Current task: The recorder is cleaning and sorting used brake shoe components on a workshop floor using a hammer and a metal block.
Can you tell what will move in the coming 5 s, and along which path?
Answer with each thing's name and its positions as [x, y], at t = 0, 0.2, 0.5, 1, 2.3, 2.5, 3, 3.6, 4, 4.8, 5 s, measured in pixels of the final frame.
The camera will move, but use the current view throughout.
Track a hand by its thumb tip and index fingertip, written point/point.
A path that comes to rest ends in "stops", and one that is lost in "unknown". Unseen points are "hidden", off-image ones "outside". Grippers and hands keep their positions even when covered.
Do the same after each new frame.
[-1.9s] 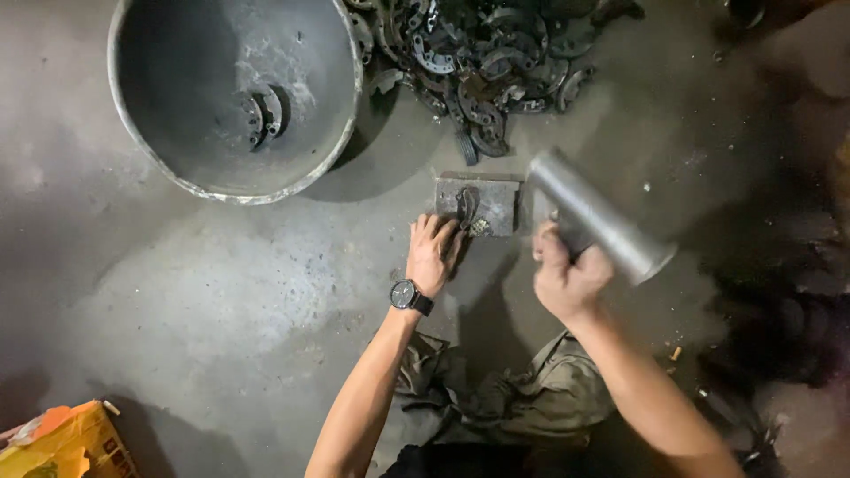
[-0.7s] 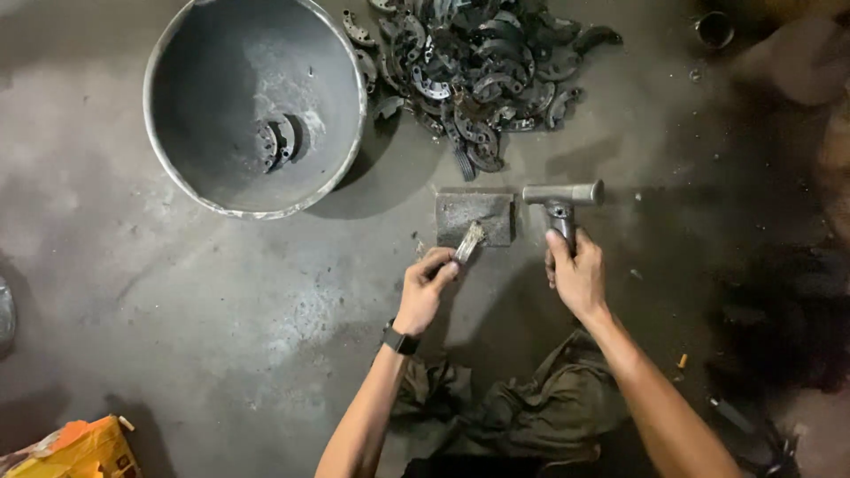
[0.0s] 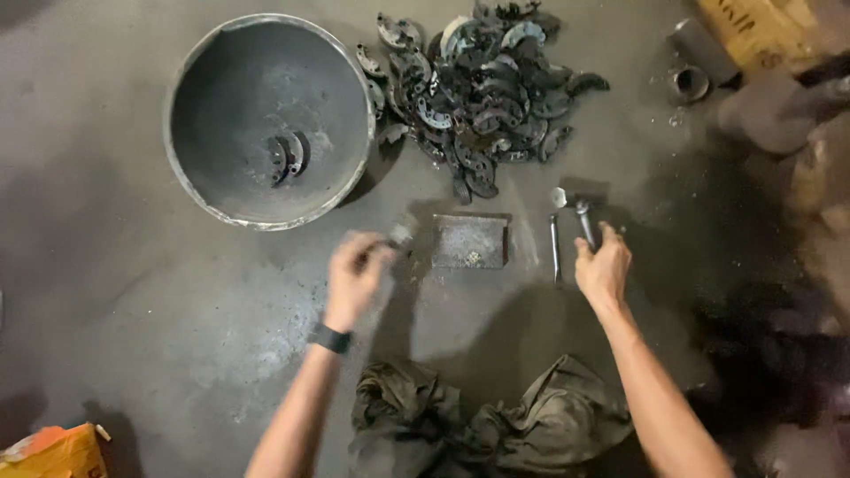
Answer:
metal hammer: [584, 216] [599, 213] [596, 213] [600, 208] [600, 208] [600, 208] [600, 208] [606, 205] [523, 222] [479, 241] [529, 212]
curved brake shoe with pale lining residue: [392, 240] [278, 172] [278, 176] stops
dark curved brake shoe: hidden hidden [393, 140] [399, 146] [304, 156] stops
curved brake shoe with silver side: hidden hidden hidden hidden [433, 146] [447, 137] [465, 203] [460, 233] [470, 233] [466, 250] [466, 246]
left hand: [383, 251]/[383, 241] [283, 192]/[279, 182] [323, 168]/[319, 140] [406, 173]/[403, 171] [424, 160]/[415, 128] [448, 143]/[438, 123] [437, 205]/[436, 198] [439, 238]/[435, 231] [456, 249]/[451, 233] [454, 253]/[450, 242] [455, 253]/[449, 244]
right hand: [578, 242]/[600, 225] [591, 238]/[611, 224] [589, 236]/[608, 234] [586, 232]/[608, 229] [588, 228]/[608, 225] [590, 229]/[609, 226] [592, 228]/[611, 225] [597, 227]/[614, 222] [518, 246]/[529, 241] [489, 256]/[505, 251] [513, 249]/[524, 244]

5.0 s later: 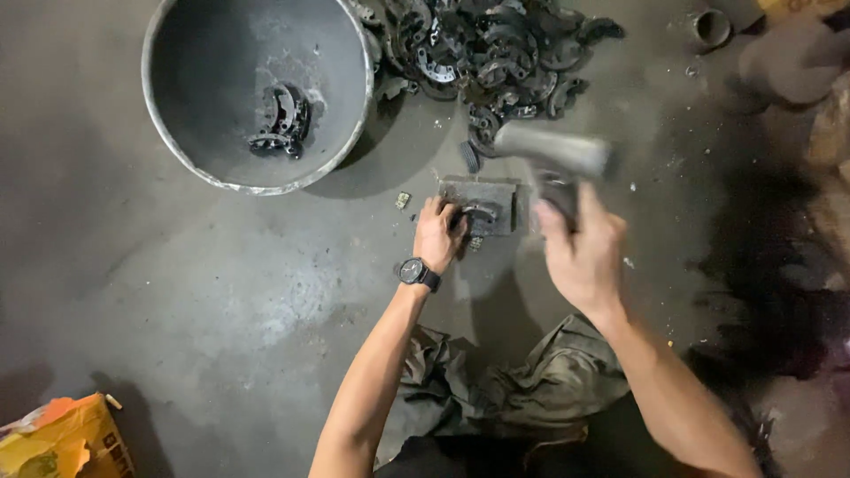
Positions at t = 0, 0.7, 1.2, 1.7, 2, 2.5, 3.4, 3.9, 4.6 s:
metal hammer: [554, 173] [576, 186] [592, 175] [595, 181] [595, 181] [595, 181] [595, 181] [595, 181] [536, 194]
curved brake shoe with silver side: [475, 212] [476, 212] [335, 160] [292, 114] stops
curved brake shoe with dark lining: [483, 133] [483, 133] [483, 133] [483, 133] [483, 133] [489, 148] [477, 188] [485, 207] [484, 214]
left hand: [464, 219]/[459, 210] [462, 223]/[457, 212] [340, 170]/[321, 158] [441, 197]/[439, 173] [484, 220]/[501, 196] [470, 178]/[485, 152] [461, 184]/[464, 166] [468, 221]/[488, 193] [465, 224]/[461, 204]
right hand: [535, 212]/[544, 207] [563, 203]/[566, 205] [584, 201]/[601, 193] [582, 206]/[602, 196] [581, 208]/[602, 199] [585, 208]/[604, 198] [586, 204]/[605, 196] [584, 209]/[607, 196] [529, 224]/[540, 202]

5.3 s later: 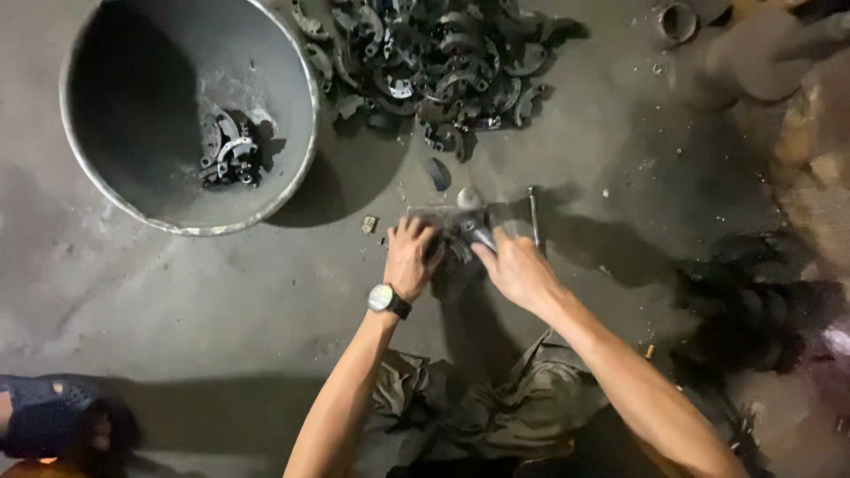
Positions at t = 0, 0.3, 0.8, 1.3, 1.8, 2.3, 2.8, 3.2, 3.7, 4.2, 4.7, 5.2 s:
metal hammer: [473, 223] [522, 235] [500, 242] [497, 220] [494, 227] [512, 209] [527, 212] [517, 206] [588, 191] [583, 196] stops
curved brake shoe with dark lining: [453, 240] [451, 238] [451, 234] [440, 228] [438, 228] [432, 225] [440, 226] [434, 226] [429, 229] [426, 247] [465, 249] [470, 223]
left hand: [441, 247]/[435, 232] [440, 244]/[431, 235] [435, 242]/[423, 239] [437, 253]/[432, 240] [442, 247]/[432, 232] [436, 246]/[430, 233] [437, 250]/[431, 238] [436, 247]/[428, 238] [428, 249]/[422, 241] [417, 276]/[425, 268] [464, 280]/[456, 262] [436, 268]/[419, 209]
right hand: [483, 247]/[495, 250] [505, 249]/[512, 243] [498, 255]/[502, 253] [497, 244]/[507, 251] [487, 254]/[495, 248] [494, 237]/[500, 236] [498, 237]/[502, 227] [513, 228]/[520, 231] [551, 220]/[560, 209] [458, 245]/[467, 224] [476, 254]/[476, 240] [469, 235]/[478, 222]

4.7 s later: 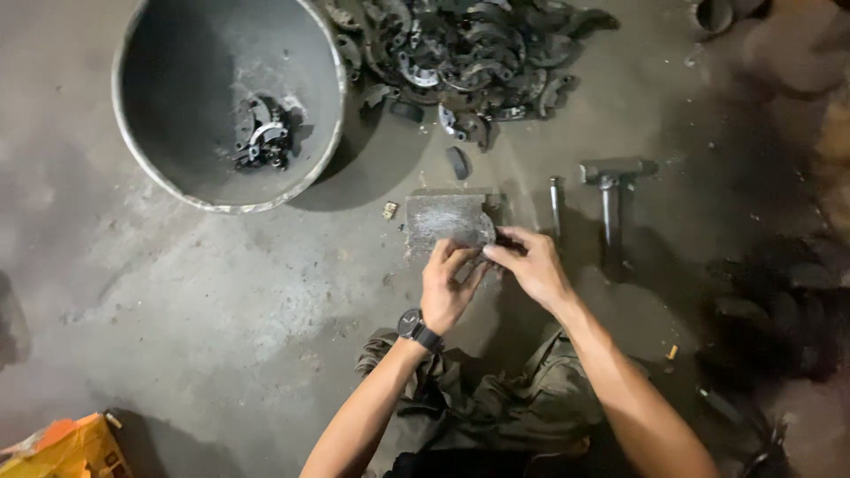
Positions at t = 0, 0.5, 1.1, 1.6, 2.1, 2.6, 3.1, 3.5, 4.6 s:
metal hammer: [611, 190] [611, 190] [611, 190] [611, 190] [605, 182] [604, 202] [597, 211] [597, 210] [587, 194]
steel chisel: [555, 208] [555, 208] [556, 204] [518, 241] [507, 175] [516, 192] [516, 191] [522, 195] [462, 170]
curved brake shoe with dark lining: [487, 235] [493, 212] [496, 216] [496, 207] [497, 222] stops
left hand: [485, 268]/[477, 249] [456, 255]/[442, 196] [445, 246]/[438, 217] [506, 233]/[504, 214] [504, 187]/[510, 174] [514, 198]/[518, 191] [513, 197]/[517, 189] [512, 199]/[521, 192] [480, 187]/[476, 181]
right hand: [498, 242]/[498, 229] [491, 224]/[501, 212] [541, 229]/[552, 227] [518, 245]/[521, 237] [597, 202]/[612, 187] [589, 219]/[592, 213] [581, 226]/[583, 220] [588, 225]/[591, 216] [580, 212]/[591, 186]

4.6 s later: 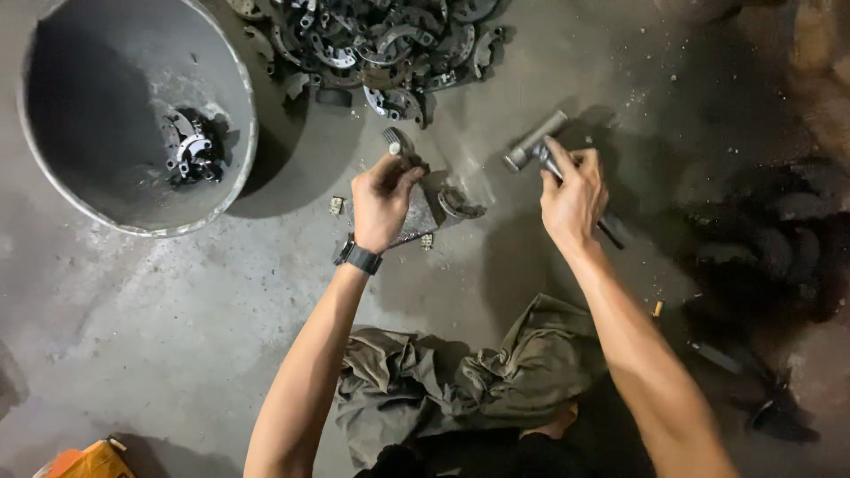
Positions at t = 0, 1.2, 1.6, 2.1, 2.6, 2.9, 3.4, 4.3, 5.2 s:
metal hammer: [547, 155] [547, 161] [547, 161] [549, 161] [546, 162] [545, 162] [524, 163] [562, 159] [533, 166]
steel chisel: [394, 157] [395, 191] [388, 164] [452, 169] [460, 168] [468, 169] [471, 175] [471, 175] [453, 161]
curved brake shoe with dark lining: [458, 204] [465, 192] [440, 208] stops
left hand: [418, 171]/[415, 165] [415, 241]/[388, 180] [399, 174]/[402, 160] [451, 177]/[450, 167] [463, 179]/[455, 169] [467, 179]/[464, 167] [471, 183]/[472, 173] [463, 186]/[472, 179] [446, 171]/[448, 163]
right hand: [543, 177]/[550, 146] [469, 201]/[480, 193] [505, 175]/[508, 162] [546, 185]/[566, 167] [542, 187]/[563, 168] [548, 186]/[564, 161] [523, 187]/[524, 158] [546, 192]/[550, 164] [526, 194]/[527, 166]

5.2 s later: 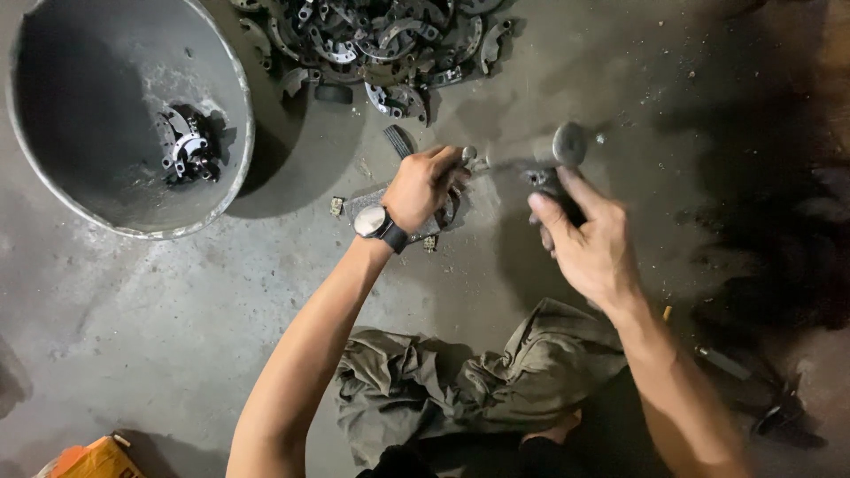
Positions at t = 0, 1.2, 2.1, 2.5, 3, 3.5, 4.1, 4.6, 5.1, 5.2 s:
metal hammer: [547, 173] [568, 176] [570, 169] [577, 165] [609, 203] [580, 213] [566, 197] [583, 201] [572, 168] [568, 166]
steel chisel: [462, 162] [419, 164] [452, 185] [484, 190] [484, 191] [485, 189] [491, 192] [467, 177] [473, 268] [473, 268]
left hand: [455, 172]/[457, 163] [429, 175]/[424, 169] [453, 192]/[453, 184] [477, 198]/[486, 190] [479, 197]/[488, 186] [479, 199]/[490, 184] [478, 199]/[490, 190] [474, 194]/[477, 188] [445, 242]/[445, 232] [449, 239]/[445, 233]
right hand: [539, 202]/[540, 171] [561, 204]/[579, 168] [539, 185]/[551, 174] [576, 200]/[598, 176] [588, 229]/[585, 223] [563, 243]/[565, 238] [556, 234]/[570, 199] [568, 221]/[587, 183] [564, 194]/[582, 175] [562, 189]/[578, 173]

